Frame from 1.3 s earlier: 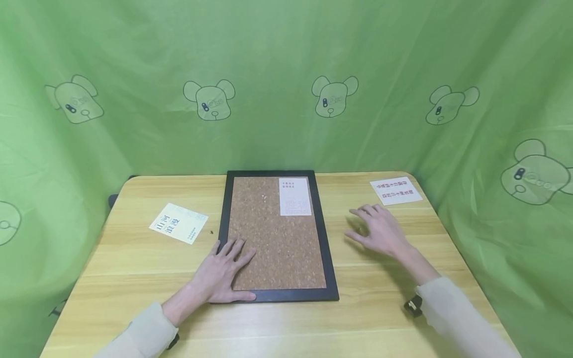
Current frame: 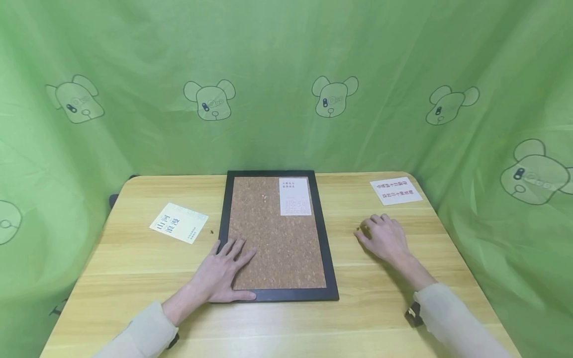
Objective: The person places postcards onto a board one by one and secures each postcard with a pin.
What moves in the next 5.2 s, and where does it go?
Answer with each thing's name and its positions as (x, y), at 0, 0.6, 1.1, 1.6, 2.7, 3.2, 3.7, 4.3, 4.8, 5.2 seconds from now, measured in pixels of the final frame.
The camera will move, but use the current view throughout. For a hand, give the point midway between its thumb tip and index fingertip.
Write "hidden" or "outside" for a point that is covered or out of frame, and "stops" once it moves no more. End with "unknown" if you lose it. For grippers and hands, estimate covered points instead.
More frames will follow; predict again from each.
small dark push pin: (358, 229) (358, 229) (358, 229) (357, 228) (352, 224) (345, 217) (336, 211) (324, 201) (318, 192) (313, 189)
right hand: (372, 229) (372, 229) (372, 229) (371, 228) (365, 223) (358, 216) (350, 209) (338, 202) (332, 194) (328, 190)

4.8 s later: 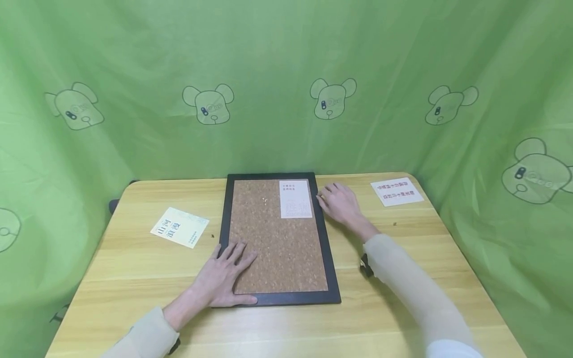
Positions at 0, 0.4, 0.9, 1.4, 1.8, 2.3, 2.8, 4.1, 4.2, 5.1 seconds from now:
small dark push pin: (319, 194) (313, 191) (307, 188) hidden hidden hidden hidden hidden hidden hidden
right hand: (332, 196) (328, 192) (321, 189) (319, 187) stops

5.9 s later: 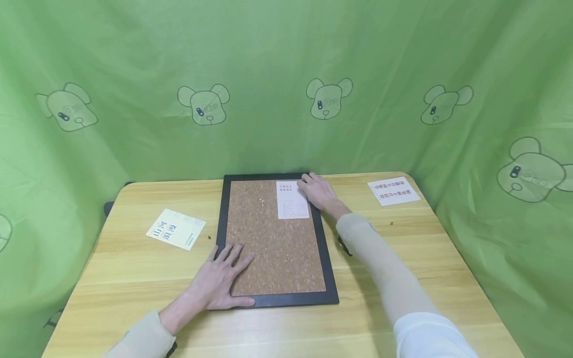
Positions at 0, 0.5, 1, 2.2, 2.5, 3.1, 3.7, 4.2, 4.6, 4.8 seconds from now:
right hand: (314, 186) (315, 186) (314, 188) (313, 189) (313, 189) (314, 191) (318, 189) (323, 186) (335, 185) (341, 185)

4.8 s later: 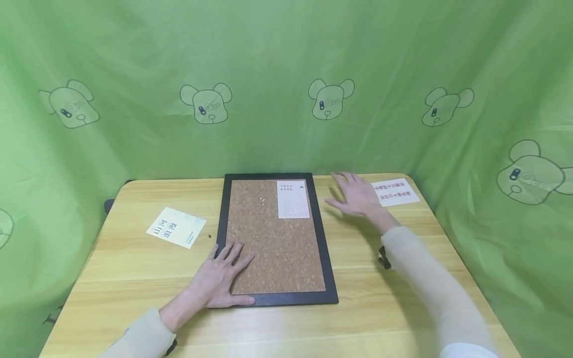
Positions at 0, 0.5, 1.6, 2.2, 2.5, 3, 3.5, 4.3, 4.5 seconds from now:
white postcard with large red characters: (394, 192) (394, 192) (394, 192) (394, 192) (394, 192) (392, 193) (389, 193) (382, 194) (380, 195)
right hand: (342, 186) (356, 186) (385, 192) (389, 194) (389, 194) (389, 194) (386, 195) (379, 198) (378, 199)

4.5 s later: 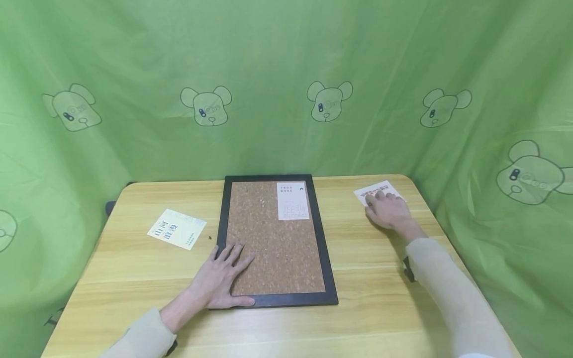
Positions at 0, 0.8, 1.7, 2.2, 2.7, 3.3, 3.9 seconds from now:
white postcard with large red characters: (380, 196) (372, 199) (365, 203) (359, 205) (355, 209) (352, 214) (351, 215)
right hand: (378, 201) (372, 204) (367, 210) (362, 214) (360, 219) (359, 227) (361, 219)

